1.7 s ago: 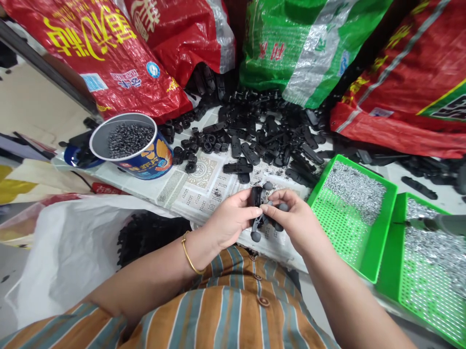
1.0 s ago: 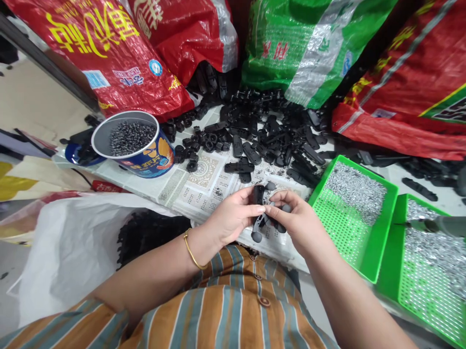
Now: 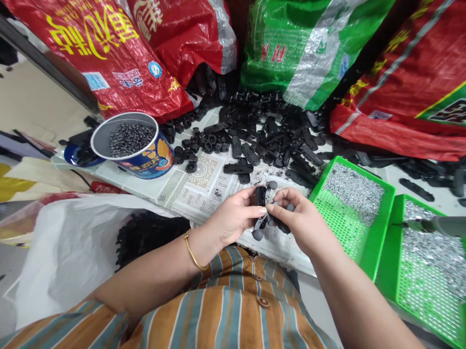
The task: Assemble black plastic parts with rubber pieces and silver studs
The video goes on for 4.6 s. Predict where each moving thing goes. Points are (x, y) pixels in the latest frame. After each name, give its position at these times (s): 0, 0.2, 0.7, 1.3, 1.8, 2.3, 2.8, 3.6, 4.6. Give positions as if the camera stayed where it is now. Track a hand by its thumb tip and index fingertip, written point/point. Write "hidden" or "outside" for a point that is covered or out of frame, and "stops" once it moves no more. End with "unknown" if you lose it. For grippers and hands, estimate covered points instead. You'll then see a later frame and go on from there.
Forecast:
black plastic frame with round rubber knobs: (268, 212) (269, 212) (270, 212) (271, 215) (269, 212) (270, 213) (268, 213) (267, 211) (271, 202)
left hand: (269, 211)/(267, 191) (269, 210)/(267, 192) (271, 210)/(269, 191) (271, 211)/(270, 191) (269, 212)/(269, 190) (267, 209)/(266, 191) (267, 212)/(266, 188) (265, 213)/(264, 186) (263, 204)/(255, 177)
right hand: (266, 204)/(275, 202) (266, 204)/(275, 202) (267, 205)/(277, 202) (268, 208)/(276, 204) (267, 206)/(275, 204) (267, 207)/(276, 205) (267, 207)/(275, 205) (266, 206)/(273, 202) (260, 216)/(262, 212)

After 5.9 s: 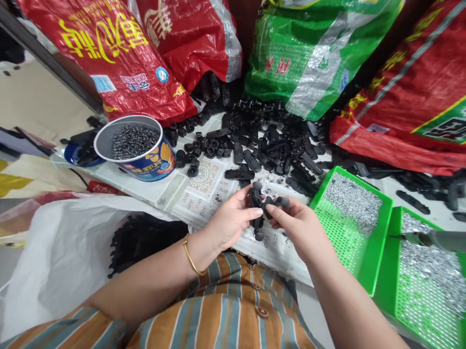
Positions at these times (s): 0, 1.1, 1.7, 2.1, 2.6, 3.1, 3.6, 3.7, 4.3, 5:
black plastic frame with round rubber knobs: (265, 208) (261, 211) (263, 215) (263, 218) (263, 222) (265, 223) (265, 222) (265, 222) (266, 221) (268, 219)
short black plastic housing: (255, 202) (244, 212) (250, 218) (249, 220) (248, 221) (249, 223) (248, 224) (248, 224) (247, 223) (244, 217)
left hand: (263, 212)/(261, 187) (258, 211)/(254, 192) (255, 209)/(257, 197) (258, 212)/(258, 200) (258, 213)/(259, 201) (260, 215)/(260, 201) (261, 215)/(262, 204) (261, 215)/(262, 205) (260, 215)/(260, 205) (250, 204)/(254, 201)
right hand: (266, 205)/(271, 211) (261, 206)/(256, 210) (263, 210)/(261, 211) (261, 212)/(260, 215) (260, 216)/(260, 219) (261, 216)/(264, 222) (262, 216)/(266, 223) (262, 217)/(265, 222) (263, 216)/(266, 221) (264, 212)/(263, 211)

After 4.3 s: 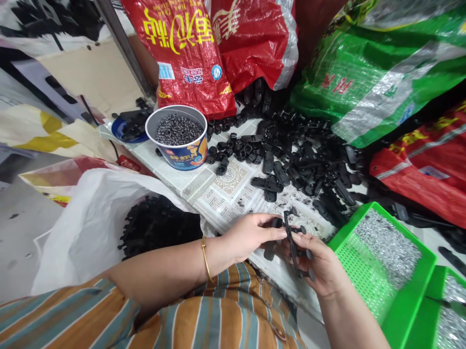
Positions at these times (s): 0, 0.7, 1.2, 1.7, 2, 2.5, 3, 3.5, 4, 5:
left hand: (290, 233)/(289, 222) (280, 218)/(282, 216) (277, 221)/(281, 211) (281, 226)/(284, 216) (285, 229)/(287, 219) (285, 229)/(287, 218) (285, 230)/(287, 215) (281, 220)/(281, 211) (286, 227)/(285, 215) (286, 230)/(287, 216)
right hand: (290, 234)/(290, 240) (294, 231)/(289, 229) (295, 235)/(287, 227) (292, 232)/(284, 227) (289, 233)/(283, 230) (289, 234)/(285, 233) (289, 232)/(285, 233) (293, 234)/(287, 229) (292, 233)/(286, 226) (288, 233)/(283, 231)

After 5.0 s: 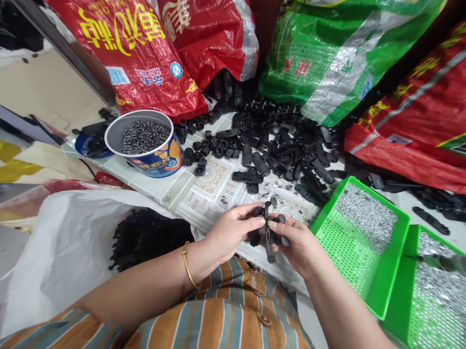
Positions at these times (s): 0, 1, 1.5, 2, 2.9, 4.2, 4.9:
black plastic frame with round rubber knobs: (269, 231) (267, 226) (264, 214) (262, 212) (260, 208) (261, 223) (252, 220)
short black plastic housing: (256, 226) (258, 217) (252, 203) (250, 201) (248, 199) (255, 213) (247, 211)
left hand: (265, 220)/(266, 206) (269, 226)/(269, 205) (263, 217)/(259, 187) (263, 214)/(255, 185) (259, 212)/(247, 180) (261, 226)/(262, 198) (254, 218)/(253, 196)
right hand: (267, 222)/(264, 221) (262, 218)/(269, 223) (266, 230)/(264, 231) (263, 228)/(261, 227) (268, 223)/(264, 223) (263, 218)/(270, 218) (275, 205)/(268, 199)

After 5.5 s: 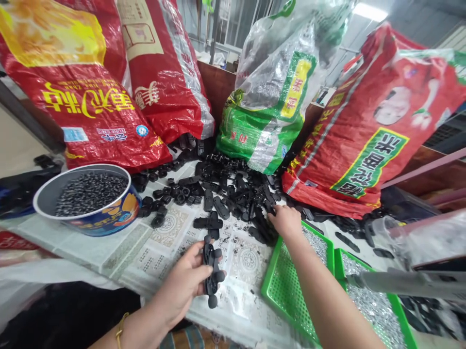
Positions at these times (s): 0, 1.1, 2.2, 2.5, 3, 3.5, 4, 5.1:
black plastic frame with round rubber knobs: (213, 273) (227, 272) (211, 255) (211, 254) (211, 255) (217, 252) (220, 254) (229, 260)
short black plastic housing: (208, 260) (221, 262) hidden hidden hidden hidden hidden hidden
flat black plastic cover plate: (271, 206) (246, 237) (213, 259) (213, 257) (214, 257) (219, 254) (221, 256) (229, 267)
left hand: (215, 265)/(213, 243) (227, 269)/(225, 242) (210, 252)/(205, 238) (210, 250)/(204, 242) (210, 253)/(204, 247) (210, 249)/(211, 240) (210, 249)/(212, 244) (208, 262)/(213, 251)
right hand: (273, 213)/(275, 208) (246, 249)/(244, 250) (224, 263)/(228, 271) (224, 259)/(229, 265) (225, 259)/(230, 263) (230, 255)/(229, 257) (232, 256)/(231, 255) (237, 277)/(241, 265)

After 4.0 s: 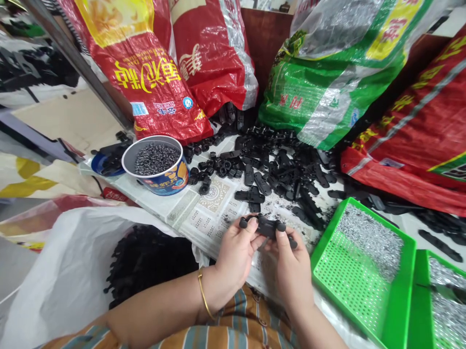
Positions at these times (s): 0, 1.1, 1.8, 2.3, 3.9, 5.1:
black plastic frame with round rubber knobs: (265, 227) (277, 234) (280, 241) (279, 248) (304, 271) (322, 285)
flat black plastic cover plate: (267, 229) (276, 240) (280, 247) (279, 255) (302, 274) (324, 283)
left hand: (256, 220)/(257, 216) (256, 231)/(260, 222) (266, 248)/(264, 244) (267, 257)/(265, 252) (310, 271)/(301, 280) (334, 281)/(326, 285)
right hand: (279, 231)/(276, 231) (285, 251)/(289, 241) (292, 253)/(292, 247) (292, 260)/(292, 253) (437, 319)/(422, 300) outside

